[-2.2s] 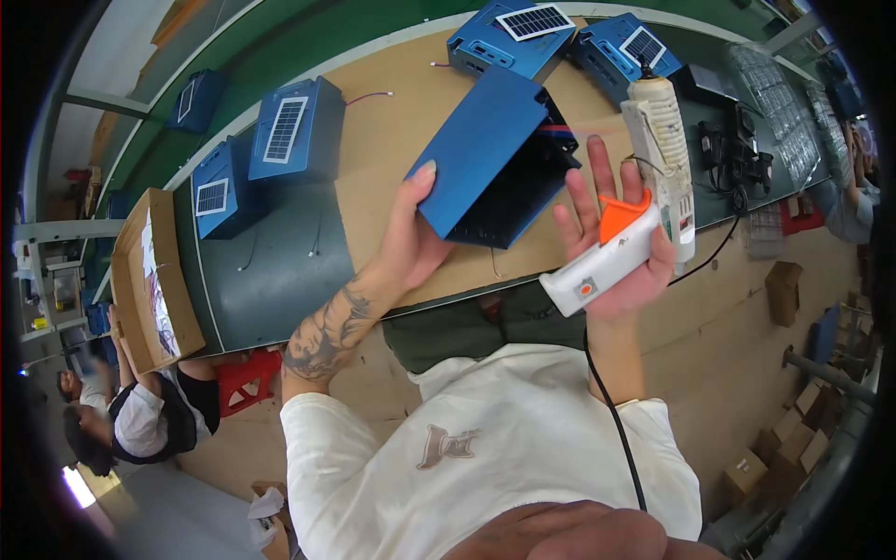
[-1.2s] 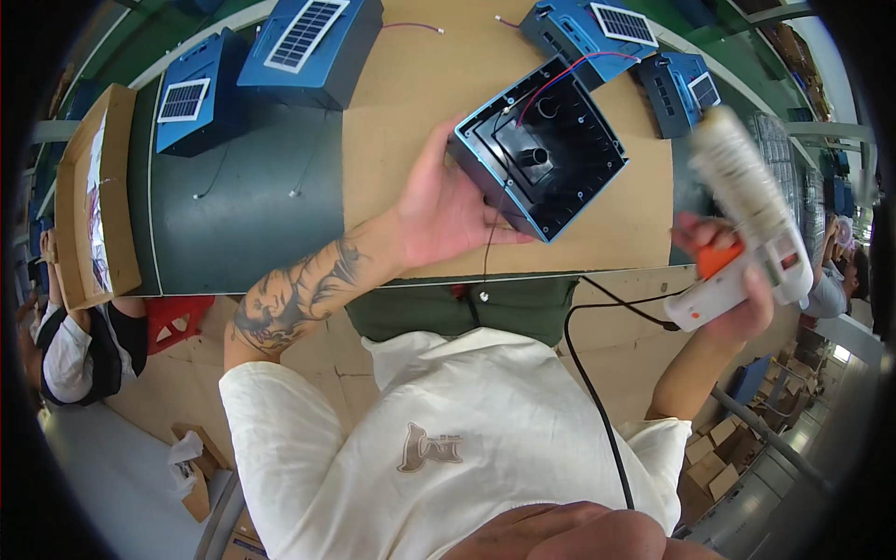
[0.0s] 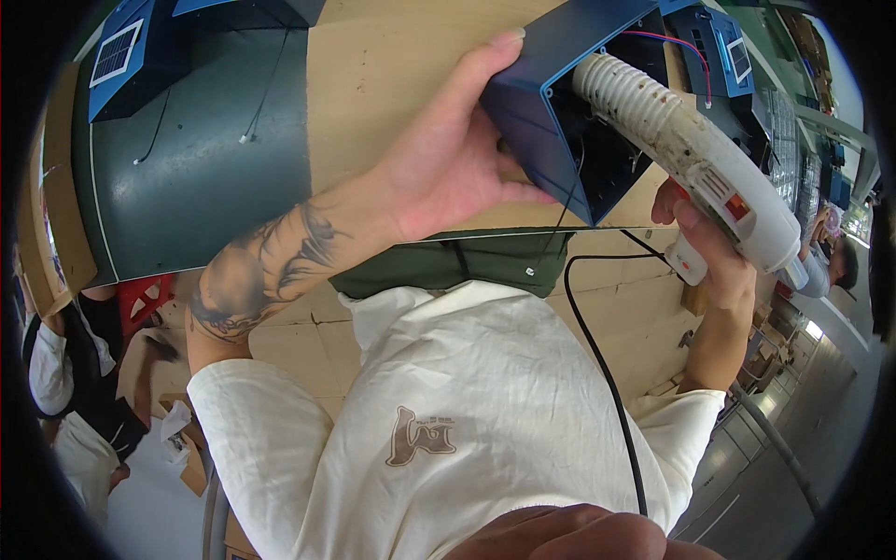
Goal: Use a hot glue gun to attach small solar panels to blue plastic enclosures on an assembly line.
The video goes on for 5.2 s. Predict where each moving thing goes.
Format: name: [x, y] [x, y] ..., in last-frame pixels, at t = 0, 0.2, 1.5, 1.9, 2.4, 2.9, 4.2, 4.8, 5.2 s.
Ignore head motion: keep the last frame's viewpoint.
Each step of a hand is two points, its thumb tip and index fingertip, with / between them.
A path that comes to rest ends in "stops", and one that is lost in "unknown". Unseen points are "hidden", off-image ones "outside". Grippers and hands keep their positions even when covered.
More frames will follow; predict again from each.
white hot glue gun with orange trigger: [707, 175] [704, 172] [731, 182] [702, 185] [694, 179] [698, 201] [716, 183] [721, 189] [723, 184]
blue plastic enclosure: [581, 112] [581, 110] [587, 120] [571, 98] hidden outside hidden hidden hidden
small white-framed solar panel: hidden hidden hidden hidden hidden hidden [417, 158] [474, 152] [462, 146]
right hand: [682, 218]/[676, 180] [680, 216]/[673, 183] [706, 223]/[697, 174] [699, 236]/[685, 164] [689, 208]/[670, 182] [691, 235]/[682, 206] [707, 198]/[704, 176] [711, 205]/[708, 185] [713, 204]/[709, 181]

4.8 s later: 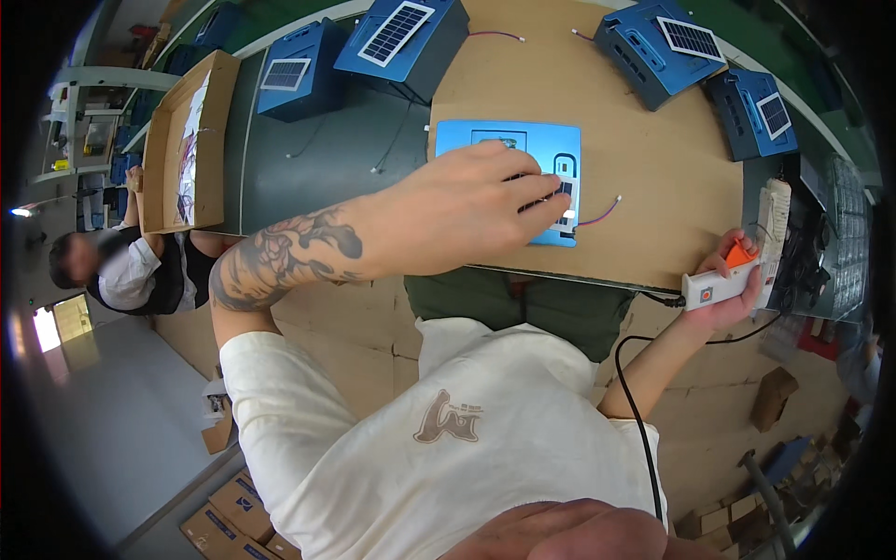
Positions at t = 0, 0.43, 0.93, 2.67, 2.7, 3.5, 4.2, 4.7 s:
white hot glue gun with orange trigger: [764, 252] [767, 248] [764, 245] [647, 160] [648, 160] [641, 152] [690, 155] [673, 166]
small white-framed solar panel: [539, 199] [531, 193] [522, 213] [539, 241] [539, 242] [537, 241] [539, 241] [551, 249]
left hand: [512, 223]/[553, 203] [512, 250]/[561, 231] [501, 259]/[533, 251] [484, 269]/[505, 267] [484, 270]/[505, 267] [483, 274]/[508, 267] stops
right hand: [756, 270]/[753, 250] [757, 268]/[754, 246] [756, 267]/[751, 243] [663, 185]/[657, 154] [664, 184]/[658, 154] [656, 194]/[661, 154] [711, 202]/[712, 140] [687, 200]/[696, 144]

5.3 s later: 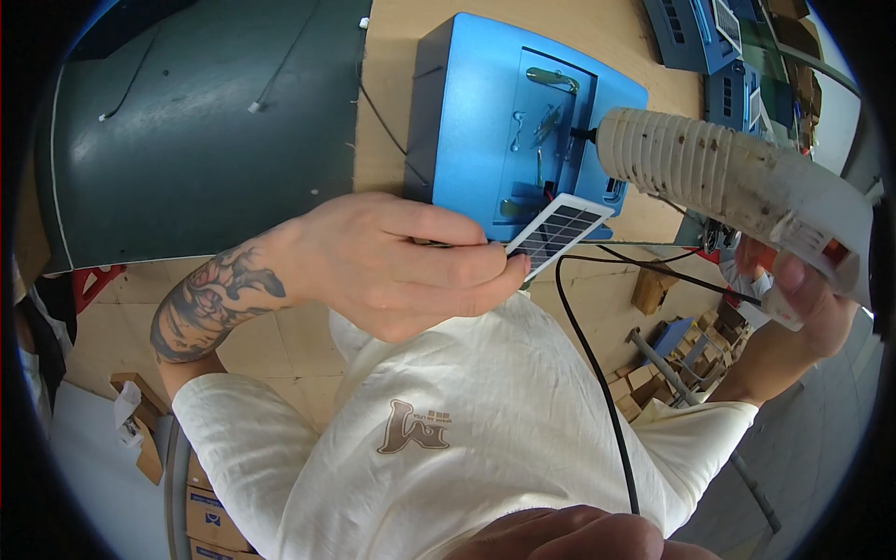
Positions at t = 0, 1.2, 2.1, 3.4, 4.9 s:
white hot glue gun with orange trigger: [756, 196] [669, 269] [632, 263] [631, 262] [783, 193]
blue plastic enclosure: [525, 126] [525, 126] [525, 126] [525, 126] [632, 147]
small white-framed solar panel: [556, 234] [514, 215] [491, 92] [518, 124] hidden
left hand: [457, 273]/[493, 268] [444, 285]/[490, 248] [554, 25]/[574, 13] [443, 215]/[565, 149] [640, 80]/[591, 62]
right hand: [782, 281]/[770, 196] [685, 301]/[659, 268] [647, 289]/[623, 261] [643, 287]/[629, 274] [754, 225]/[741, 136]

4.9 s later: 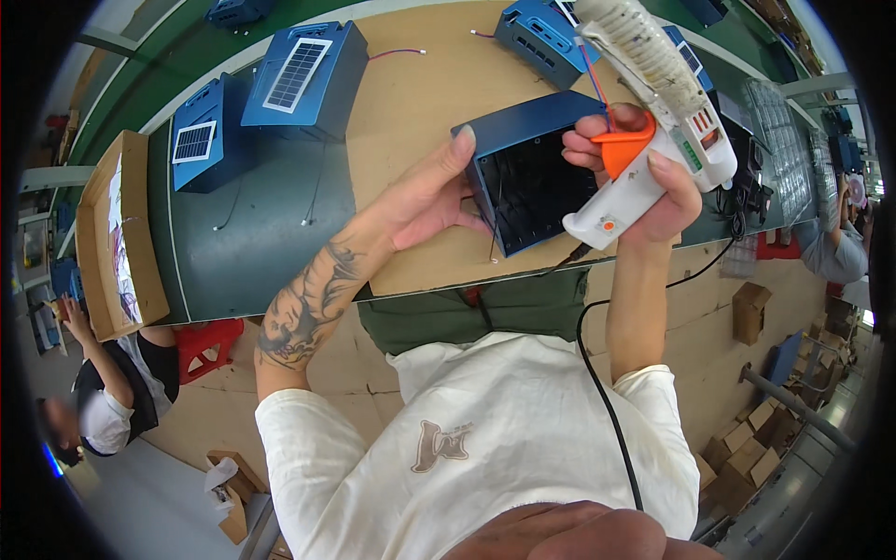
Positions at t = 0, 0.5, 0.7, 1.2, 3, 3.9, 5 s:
white hot glue gun with orange trigger: [675, 112] [692, 133] [661, 140] [698, 135] [631, 232] [631, 249] [657, 229]
blue plastic enclosure: [539, 171] [550, 175] [546, 178] [554, 187] [539, 182] stops
left hand: [463, 131]/[494, 126] [516, 179]/[502, 132] [514, 172]/[506, 138] [523, 180]/[516, 137] [524, 187]/[491, 114] [535, 210]/[494, 116] [509, 166]/[500, 129]
right hand: [659, 164]/[603, 100] [693, 191]/[635, 123] [647, 205]/[600, 141] [693, 184]/[661, 128] [620, 267]/[618, 252] [634, 282]/[634, 268] [647, 280]/[638, 232]

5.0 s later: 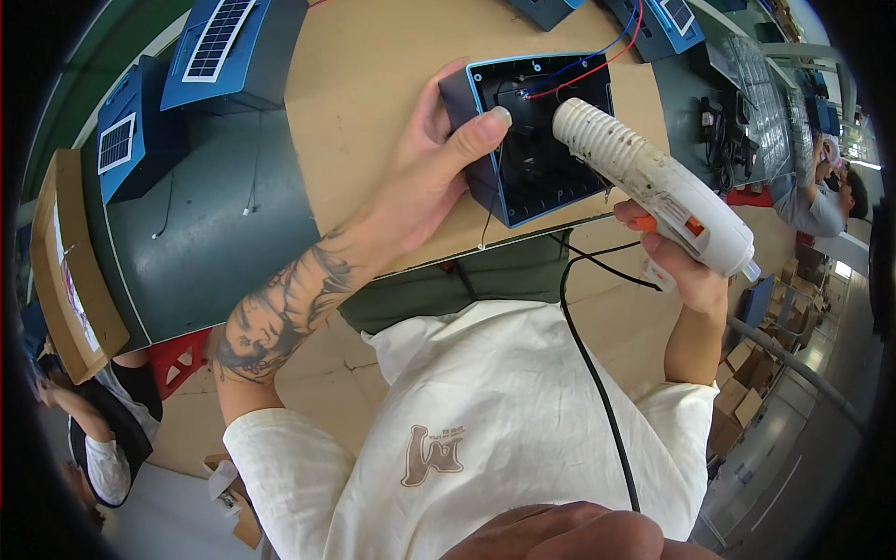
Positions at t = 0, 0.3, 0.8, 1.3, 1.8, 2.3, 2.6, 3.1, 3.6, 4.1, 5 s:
white hot glue gun with orange trigger: [665, 189] [669, 189] [650, 195] [651, 199] [668, 121] [659, 97] stops
blue plastic enclosure: [532, 137] [529, 138] [537, 144] [533, 137] [399, 39] outside outside outside outside outside hidden
blue plastic enclosure: hidden hidden hidden hidden hidden outside outside outside outside outside [556, 202]
small white-framed solar panel: hidden hidden hidden hidden hidden hidden outside outside outside outside [638, 141]
left hand: [500, 117]/[475, 73] [495, 115]/[476, 74] [519, 142]/[470, 72] [517, 145]/[464, 66] [302, 60]/[364, 22] unknown
right hand: [651, 243]/[643, 191] [656, 243]/[648, 184] [644, 244]/[639, 216] [640, 243]/[635, 203] [656, 143]/[629, 121] [710, 189]/[694, 167] [750, 22]/[739, 21] outside outside outside [651, 288]/[611, 53]

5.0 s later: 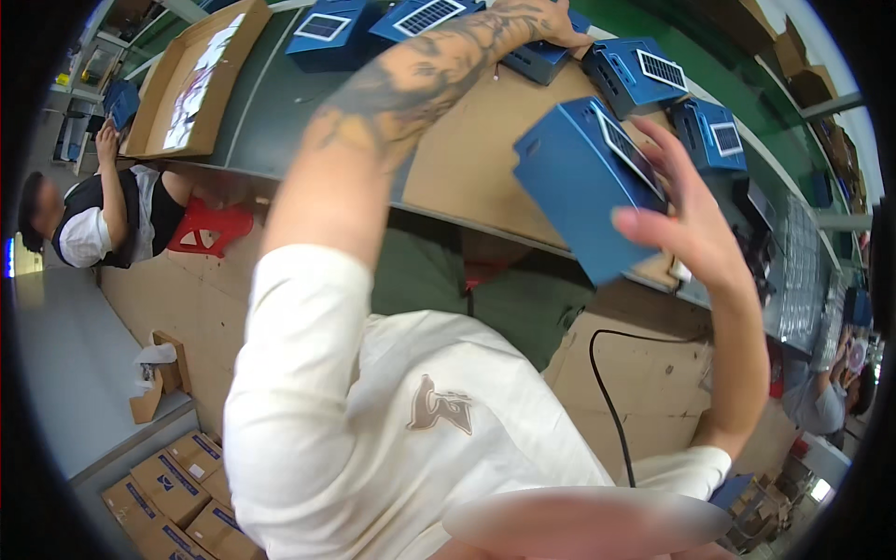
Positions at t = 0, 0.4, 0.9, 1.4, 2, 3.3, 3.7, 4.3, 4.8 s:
white hot glue gun with orange trigger: [689, 200] [689, 200] [689, 200] [689, 200] [689, 200] [689, 200] [689, 200] [686, 203] [736, 280]
blue plastic enclosure: [588, 189] [543, 164] [546, 180] [523, 199] stops
small white-framed solar panel: [629, 154] [556, 156] [555, 159] [544, 180] [524, 152] [524, 179] [511, 172] [513, 176] [519, 164]
left hand: [587, 39]/[559, 2] [532, 109]/[548, 84] [507, 221]/[544, 148] [499, 196]/[531, 178] [487, 161]/[518, 138] [480, 198]/[514, 171] [479, 184]/[506, 159] [470, 189]/[487, 167] [485, 182]/[498, 156]
right hand: [624, 226]/[640, 131] [545, 214]/[579, 129] [590, 222]/[624, 167] [578, 231]/[589, 205] [588, 213]/[590, 194] [552, 196]/[555, 169] [551, 189]/[541, 161] [678, 244]/[702, 251] [691, 315]/[702, 302]

